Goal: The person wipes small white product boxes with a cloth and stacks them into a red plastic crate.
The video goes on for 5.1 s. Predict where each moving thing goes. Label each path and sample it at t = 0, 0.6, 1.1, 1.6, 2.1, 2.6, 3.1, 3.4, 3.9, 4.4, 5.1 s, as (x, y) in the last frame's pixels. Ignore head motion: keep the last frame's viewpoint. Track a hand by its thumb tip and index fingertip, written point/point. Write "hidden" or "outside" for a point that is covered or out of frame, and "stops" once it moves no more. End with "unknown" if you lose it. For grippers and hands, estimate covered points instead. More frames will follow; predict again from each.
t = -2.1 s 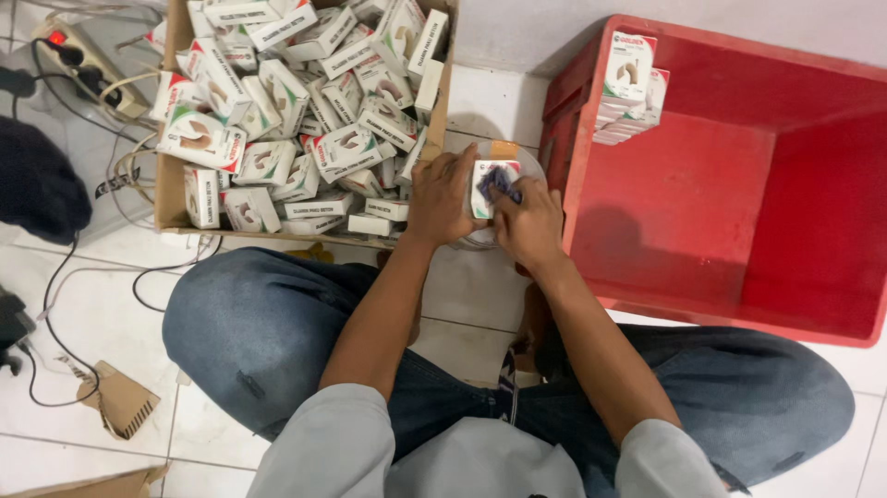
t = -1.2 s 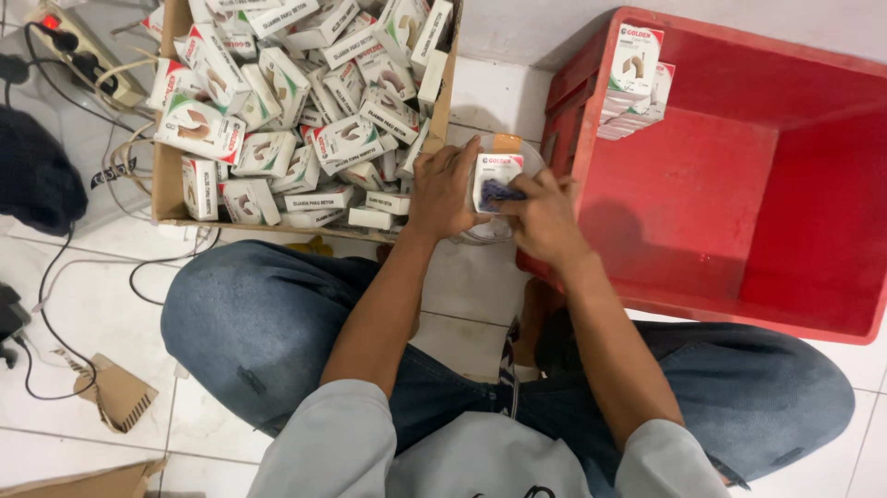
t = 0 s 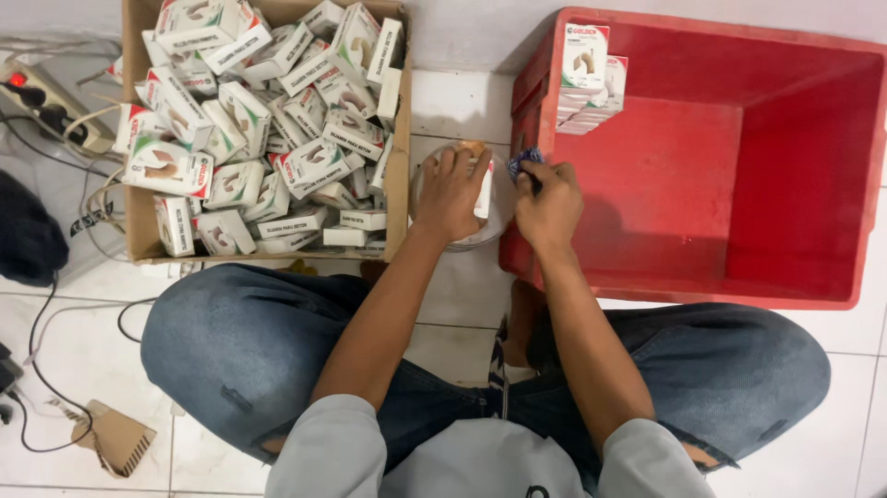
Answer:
blue patterned cloth: (525, 165) (488, 151) (486, 180) (500, 179) (486, 174) (492, 166) (489, 171) (479, 166) (469, 171) (470, 174) (498, 183)
left hand: (481, 223)/(487, 153) (489, 225)/(479, 152) (481, 222)/(477, 150) (487, 227)/(471, 157) (470, 231)/(453, 161) (466, 225)/(452, 162) (458, 225)/(449, 163) (453, 221)/(451, 163) (445, 211)/(449, 164) (442, 210)/(449, 162) (460, 222)/(447, 163)
right hand: (524, 177)/(525, 166) (483, 165)/(488, 159) (482, 193)/(486, 186) (493, 197)/(502, 174) (476, 192)/(476, 173) (482, 181)/(484, 167) (481, 187)/(478, 172) (471, 182)/(468, 166) (462, 190)/(458, 174) (466, 196)/(460, 178) (490, 201)/(489, 184)

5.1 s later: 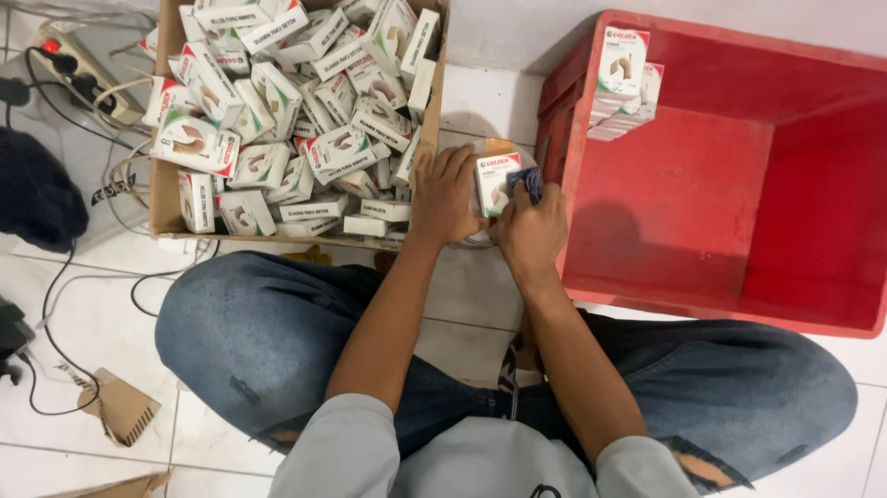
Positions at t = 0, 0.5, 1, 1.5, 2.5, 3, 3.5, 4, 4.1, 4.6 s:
blue patterned cloth: (525, 184) (522, 160) (528, 178) stops
small white product box: (499, 184) (480, 190) (477, 190) (566, 157) (652, 89) stops
left hand: (483, 221)/(476, 160) (462, 229)/(453, 162) (458, 227)/(453, 160) (546, 201)/(548, 114) (639, 133)/(614, 122) (648, 129)/(636, 113) (654, 131)/(637, 112) (604, 107)/(638, 100) (553, 92)/(561, 43) (316, 168)/(293, 120)
right hand: (516, 202)/(517, 184) (512, 185)/(521, 162) (496, 229)/(491, 186) (594, 202)/(596, 143) (671, 122)/(681, 86) (676, 108)/(715, 57) (698, 70)/(702, 76) (695, 91)/(722, 50) (652, 103)/(664, 54) (366, 157)/(348, 128)

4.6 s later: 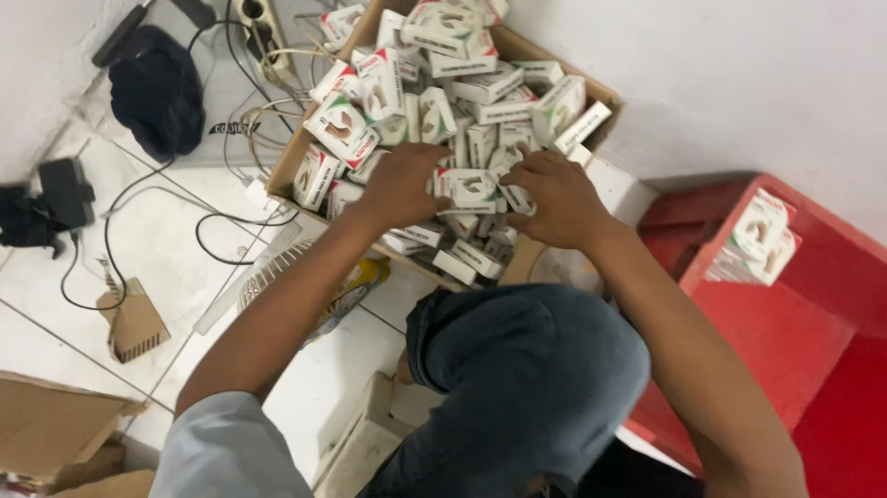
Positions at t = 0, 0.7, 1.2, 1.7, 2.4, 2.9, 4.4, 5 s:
blue patterned cloth: (627, 291) (627, 291) (627, 291) (627, 291) (627, 291) (635, 282) (622, 295) (610, 311)
small white product box: (468, 190) (469, 197) (507, 158) (627, 257) (579, 293) (578, 294) (580, 285) (585, 290)
left hand: (452, 206)/(450, 153) (440, 207)/(450, 160) (474, 166)/(476, 117) (623, 243)/(643, 228) (580, 308)/(610, 256) (574, 333)/(594, 271) (579, 332)/(606, 259) (573, 327)/(611, 265)
right hand: (504, 217)/(500, 184) (476, 203)/(471, 178) (501, 184)/(508, 148) (601, 280)/(646, 278) (624, 315)/(636, 314) (636, 299)/(643, 295) (620, 308)/(633, 299) (610, 320)/(620, 315)

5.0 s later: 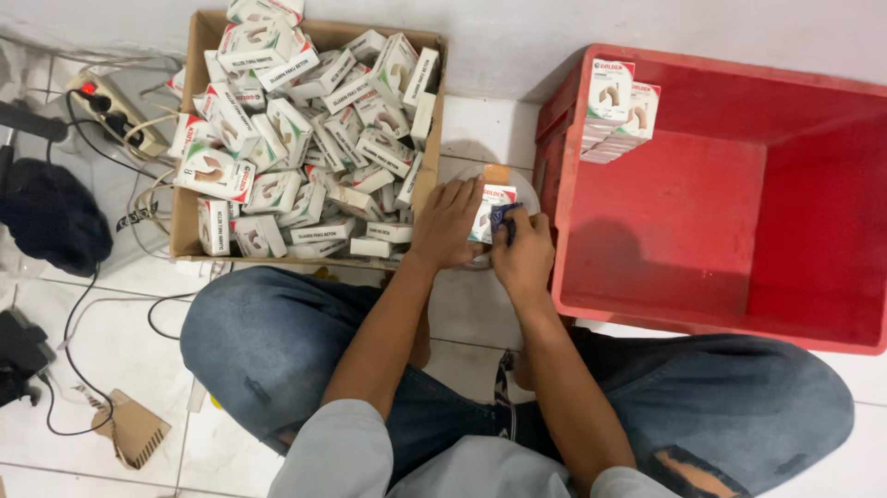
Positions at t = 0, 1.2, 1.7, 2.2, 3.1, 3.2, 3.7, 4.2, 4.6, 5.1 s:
blue patterned cloth: (504, 220) (505, 210) (491, 211) (492, 203) (565, 185) (567, 187) (502, 212) (489, 210) (498, 205) (496, 204)
small white product box: (493, 214) (490, 213) (491, 213) (492, 211) (513, 201) (516, 200) (497, 206) stops
left hand: (482, 248)/(482, 179) (478, 247)/(481, 182) (476, 242)/(479, 181) (478, 240)/(478, 177) (513, 238)/(514, 161) (515, 238)/(522, 158) (481, 242)/(477, 178) (470, 229)/(472, 181) (472, 229)/(472, 182) (474, 220)/(471, 181)
right hand: (504, 227)/(509, 219) (501, 217)/(502, 204) (486, 219)/(487, 204) (491, 216)/(490, 197) (569, 185)/(574, 167) (567, 186)/(572, 169) (497, 218)/(496, 205) (481, 221)/(480, 213) (492, 215)/(491, 208) (487, 219)/(487, 209)

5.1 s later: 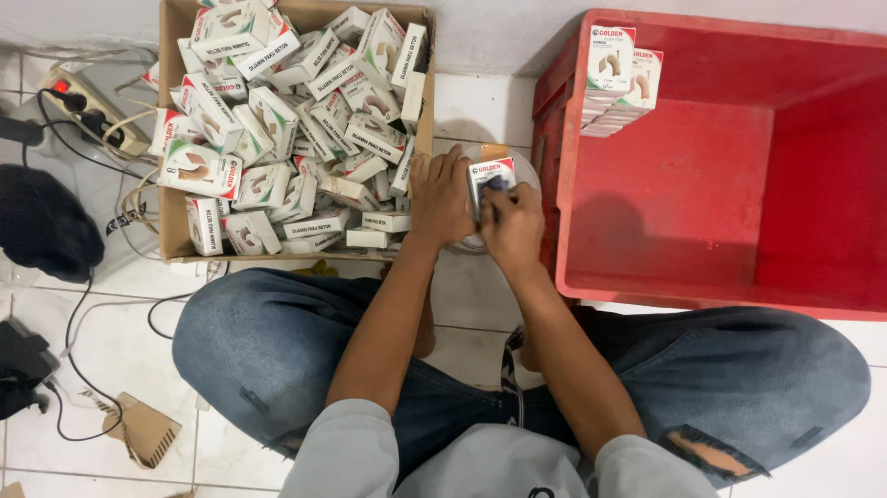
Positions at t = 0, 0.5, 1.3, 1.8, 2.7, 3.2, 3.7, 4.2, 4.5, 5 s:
blue patterned cloth: (495, 188) (521, 178) (694, 109) (665, 85) (504, 165) (510, 179) (516, 191) stops
small white product box: (492, 188) (491, 191) (676, 93) (650, 73) stops
small white product box: (374, 140) (374, 140) (374, 140) (374, 140) hidden hidden hidden (381, 145) (406, 152) (485, 202)
left hand: (473, 206)/(468, 165) (490, 226)/(469, 164) (661, 135)/(670, 47) (638, 102)/(656, 47) (530, 45)/(535, 20) (360, 148)/(369, 116) (353, 139)/(361, 121) (352, 141)/(365, 119) (371, 145)/(397, 112) (465, 176)/(471, 181)
right hand: (486, 205)/(485, 194) (516, 181)/(517, 173) (717, 98)/(727, 84) (690, 74)/(698, 60) (540, 167)/(517, 152) (468, 177)/(465, 159) (332, 162)/(360, 134) (361, 152)/(367, 132) (379, 171)/(399, 148) (461, 230)/(483, 211)

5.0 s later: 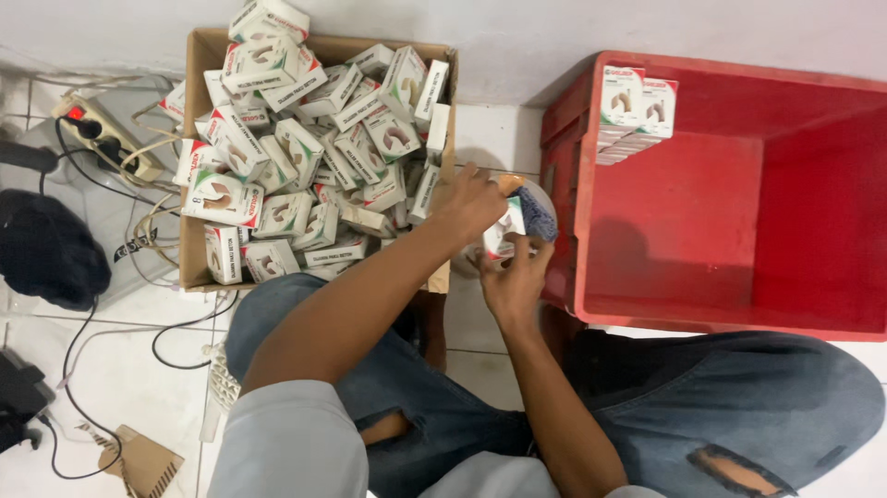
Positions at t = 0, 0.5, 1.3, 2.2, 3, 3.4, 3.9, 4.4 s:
blue patterned cloth: (536, 216) (521, 203) (523, 235) (524, 215) (524, 215) (526, 214) stops
left hand: (487, 204)/(493, 208) (506, 281)/(494, 208) (514, 264)/(507, 197) (507, 263)/(500, 198) (506, 264)/(500, 201) (505, 262)/(499, 201) (512, 259)/(501, 199) (512, 258)/(498, 198)
right hand: (484, 257)/(507, 238) (531, 209)/(541, 178) (530, 238)/(536, 234) (529, 218)/(525, 211) (520, 216)/(524, 214) (524, 219)/(526, 219) (524, 210)/(527, 209) (525, 217)/(528, 215)

